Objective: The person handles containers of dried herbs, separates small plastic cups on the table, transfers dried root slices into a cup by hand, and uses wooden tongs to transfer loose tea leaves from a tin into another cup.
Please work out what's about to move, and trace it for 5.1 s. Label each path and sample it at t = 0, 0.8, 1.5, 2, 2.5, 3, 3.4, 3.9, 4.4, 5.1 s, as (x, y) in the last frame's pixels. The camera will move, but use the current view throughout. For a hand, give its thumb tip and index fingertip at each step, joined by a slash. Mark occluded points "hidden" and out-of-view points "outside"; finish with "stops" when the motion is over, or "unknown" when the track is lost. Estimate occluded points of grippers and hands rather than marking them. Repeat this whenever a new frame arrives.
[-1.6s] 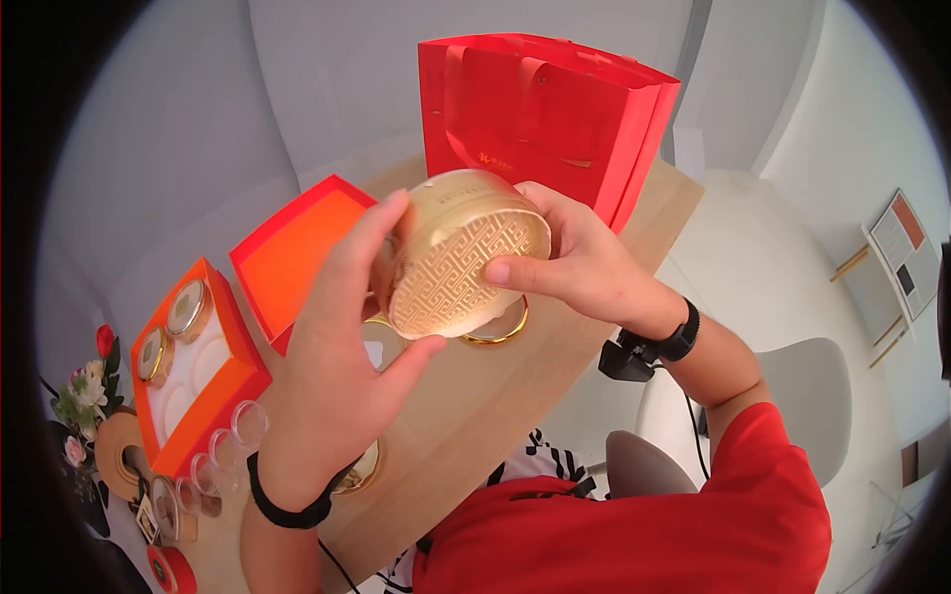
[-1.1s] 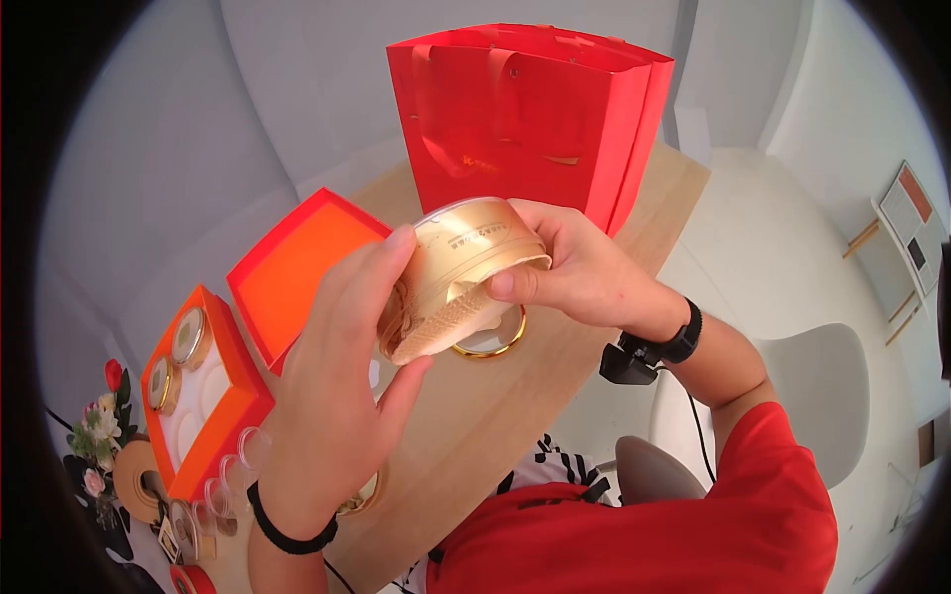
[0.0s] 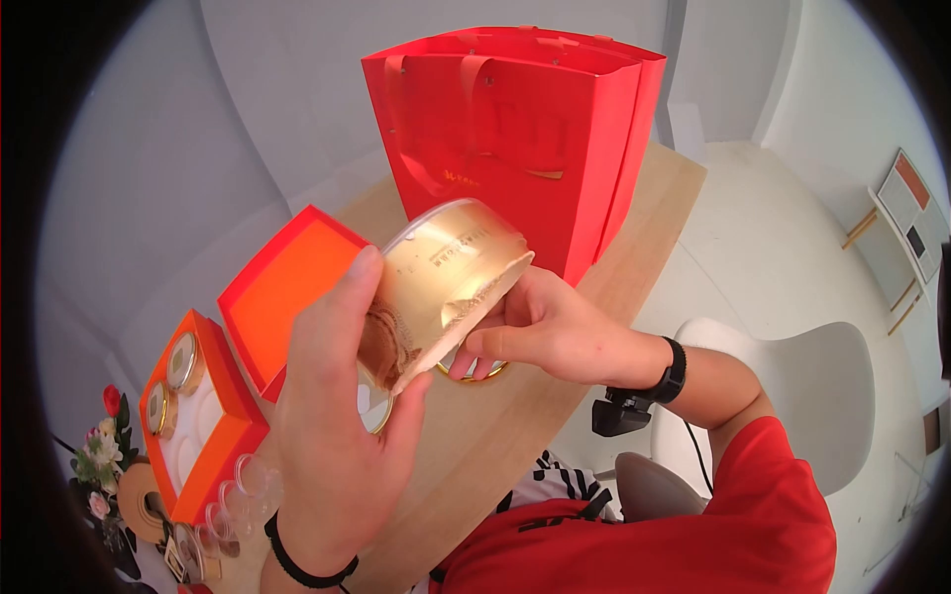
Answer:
empty gold tin with patterned liner: (441, 293) (299, 286) (295, 295) (287, 312) stops
gold tin of dried herb balls: (336, 499) (336, 499) (336, 499) (336, 499) (336, 499) (336, 499) (336, 499) (336, 499) (324, 486) (317, 491)
clear gold-rimmed lid with label: (471, 356) (471, 356) (471, 356) (471, 356) (471, 356) (471, 356) (471, 356) (471, 356) (471, 356) (352, 377)
left hand: (406, 376)/(365, 256) (226, 441)/(181, 369) (181, 482)/(186, 464) (255, 529)/(233, 490) (334, 555)/(288, 486) (335, 545)/(306, 506) (343, 546)/(297, 486) (342, 545)/(303, 494) (333, 535)/(302, 493) (327, 537)/(281, 484)
right hand: (460, 342)/(439, 301) (321, 273)/(334, 294) (291, 289)/(311, 282) (286, 297)/(298, 278) (343, 467)/(314, 475) (352, 453)/(320, 462) (343, 452)/(312, 456) (352, 479)/(325, 505) (350, 463)/(320, 465) (359, 425)/(295, 378)

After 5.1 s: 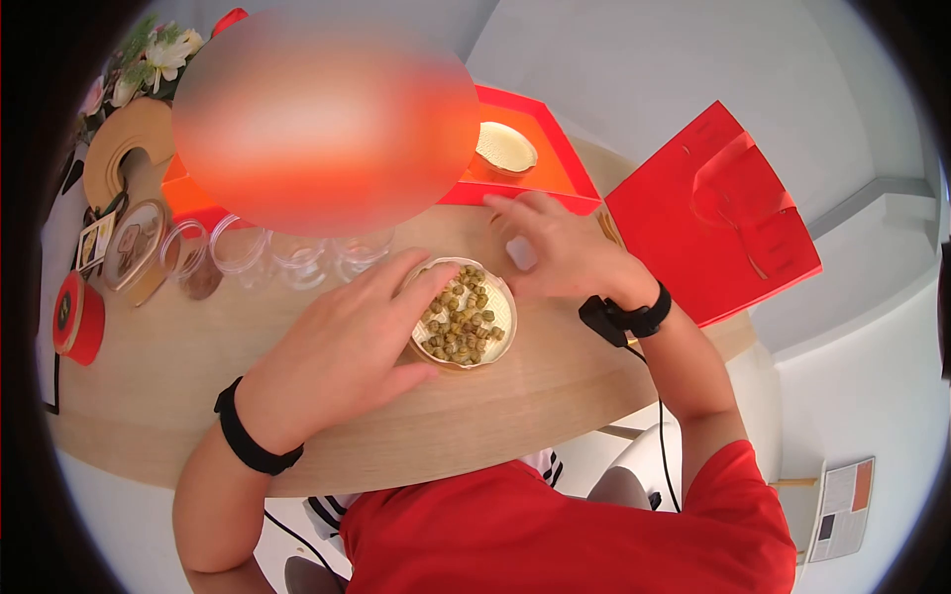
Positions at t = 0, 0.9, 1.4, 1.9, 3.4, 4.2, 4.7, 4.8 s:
clear gold-rimmed lid with label: (522, 251) (510, 224) (477, 290) (473, 307) stops
left hand: (422, 369)/(448, 273) (421, 364)/(438, 251) (421, 355)/(437, 249) (417, 352)/(438, 268) (430, 365)/(446, 268) (424, 357)/(442, 263) stops
right hand: (512, 292)/(489, 204) (522, 220)/(544, 202) (470, 351)/(502, 259) (476, 375)/(486, 259) (500, 382)/(485, 277) stops

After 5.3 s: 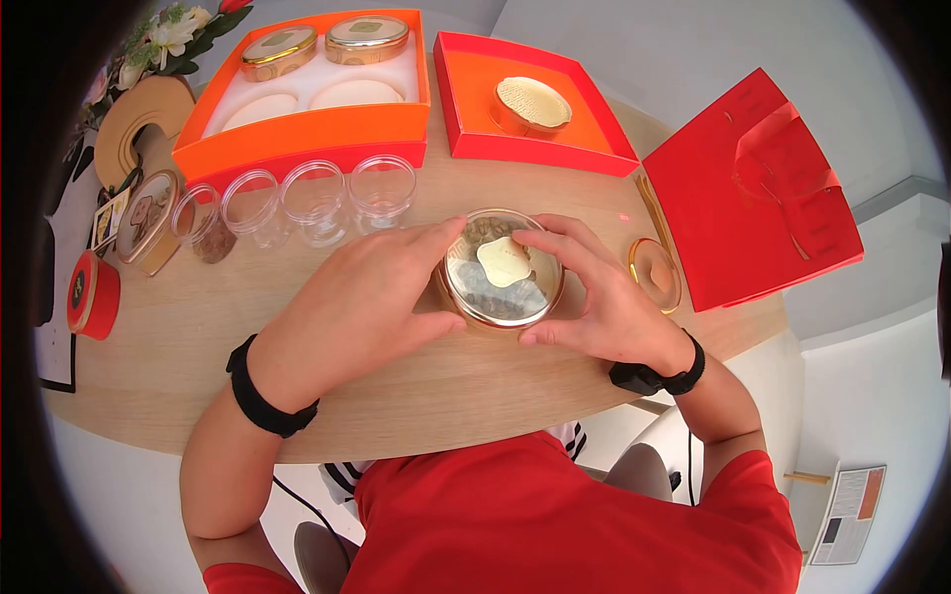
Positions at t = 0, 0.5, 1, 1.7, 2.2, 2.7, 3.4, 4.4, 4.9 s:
gold tin of dried herb balls: (501, 273) (502, 273) (505, 274) (529, 231) (535, 208) (515, 220) (529, 230) stops
clear gold-rimmed lid with label: (504, 266) (503, 266) (506, 267) (529, 220) (536, 203) (516, 212) (530, 226) stops
left hand: (445, 321)/(462, 218) (447, 321)/(467, 218) (452, 327)/(470, 219) (509, 215)/(497, 194) (520, 200)/(507, 187) (501, 202)/(503, 197) (520, 210)/(515, 197) (515, 203)/(518, 188) (510, 198)/(515, 194)

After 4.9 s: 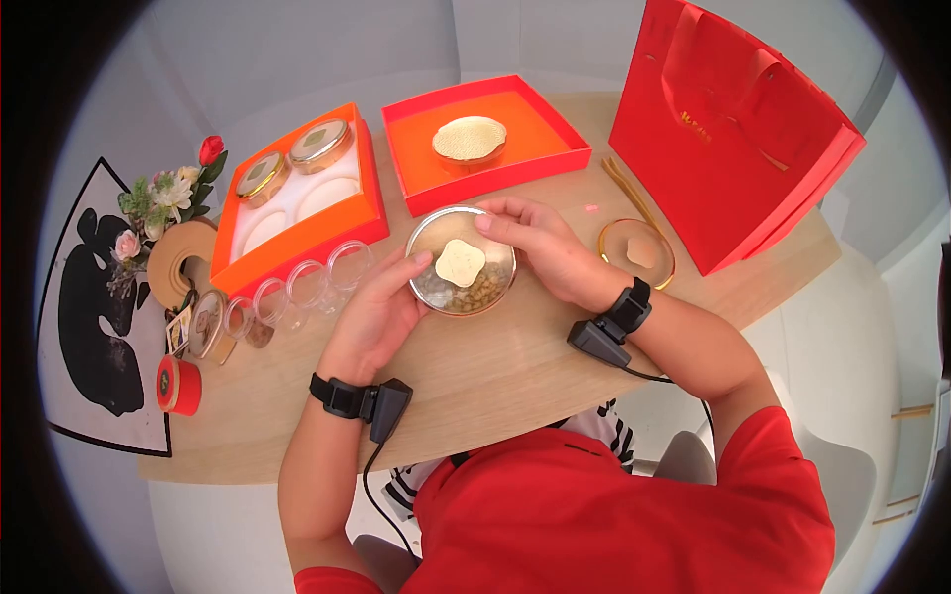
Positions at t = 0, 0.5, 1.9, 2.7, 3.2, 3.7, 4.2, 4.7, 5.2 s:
gold tin of dried herb balls: (461, 264) (460, 247) (461, 249) (462, 251) (463, 252) (456, 248) (455, 247) (451, 242) (440, 252)
clear gold-rimmed lid with label: (461, 261) (460, 243) (461, 246) (462, 250) (463, 249) (456, 244) (455, 244) (451, 239) (440, 249)
left hand: (423, 247)/(446, 236) (438, 256)/(447, 242) (433, 247)/(448, 243) (447, 259)/(454, 240) (447, 261)/(452, 244) (439, 255)/(446, 245) (440, 256)/(445, 243) (435, 254)/(440, 241) (400, 230)/(428, 224)
right hand: (477, 215)/(462, 217) (485, 202)/(469, 212) (488, 201)/(474, 207) (493, 192)/(462, 210) (492, 195)/(467, 212) (483, 203)/(464, 210) (476, 216)/(461, 213) (475, 216)/(463, 208) (464, 253)/(454, 226)

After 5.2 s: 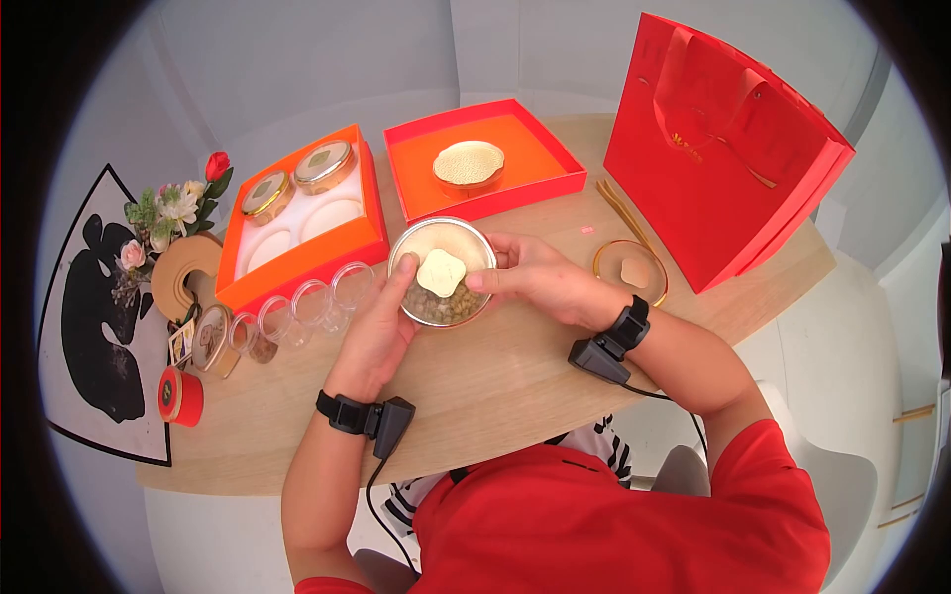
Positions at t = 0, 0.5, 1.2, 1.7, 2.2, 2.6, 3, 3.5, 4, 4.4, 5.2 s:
gold tin of dried herb balls: (441, 275) (444, 280) (468, 312) (474, 315) (476, 315) (479, 317) (479, 320) (485, 305) (476, 291) (465, 262) (442, 270)
clear gold-rimmed lid with label: (441, 272) (444, 276) (469, 311) (475, 313) (476, 313) (479, 316) (480, 319) (487, 302) (477, 285) (463, 249) (442, 260)
left hand: (403, 253)/(429, 247) (407, 254)/(433, 249) (439, 274)/(458, 276) (453, 281)/(467, 280) (458, 285)/(469, 283) (462, 286)/(473, 287) (465, 290)/(475, 288) (463, 288)/(464, 276) (440, 273)/(454, 263) (459, 290)/(435, 252) (461, 306)/(435, 258)
right hand: (465, 276)/(454, 250) (470, 303)/(453, 257) (476, 256)/(471, 219) (470, 298)/(454, 283) (470, 297)/(464, 287) (474, 295)/(470, 294) (474, 300)/(477, 293) (538, 185)/(530, 202) (469, 258)/(471, 248) (462, 229)/(473, 233) (503, 174)/(521, 142)

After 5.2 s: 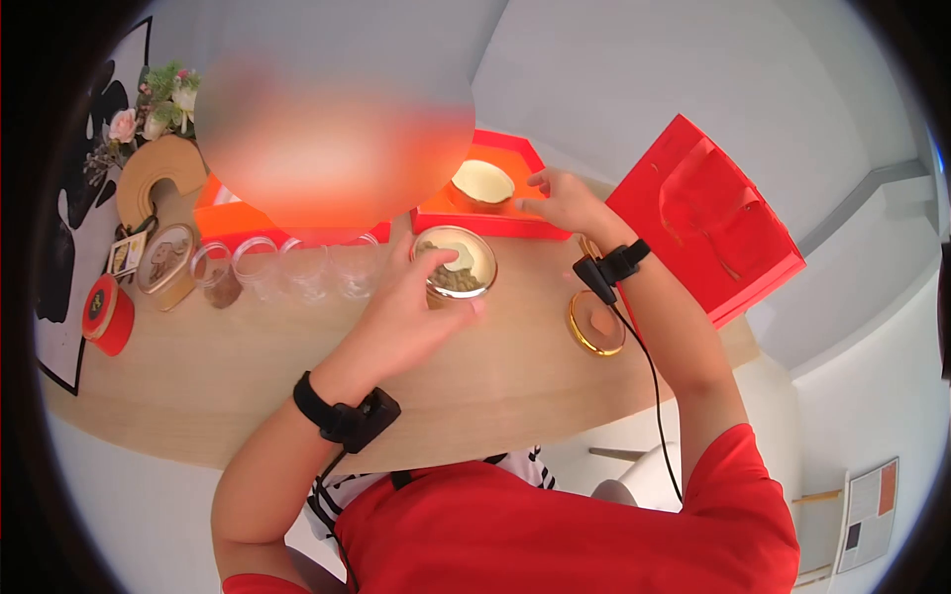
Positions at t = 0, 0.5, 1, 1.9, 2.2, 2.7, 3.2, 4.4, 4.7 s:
empty gold tin with patterned liner: (481, 187) (481, 187) (481, 187) (473, 180) (472, 180) (459, 214) (449, 252) (445, 262) (463, 259)
clear gold-rimmed lid with label: (597, 322) (591, 324) (536, 194) (472, 172) (473, 172) (484, 204) (493, 238) (482, 253) (492, 251)
left hand: (474, 306)/(454, 255) (457, 260)/(455, 262) (460, 266)/(460, 268) (470, 281)/(464, 283) (470, 281)/(464, 284) (444, 221)/(430, 215) (452, 257)/(444, 200) (466, 272)/(443, 206) (457, 246)/(434, 200)
right hand: (518, 203)/(536, 181) (588, 360)/(572, 285) (517, 219)/(532, 148) (463, 201)/(469, 147) (464, 197)/(465, 147) (489, 259)/(471, 145) (476, 328)/(450, 158) (467, 337)/(440, 186) (473, 320)/(451, 188)

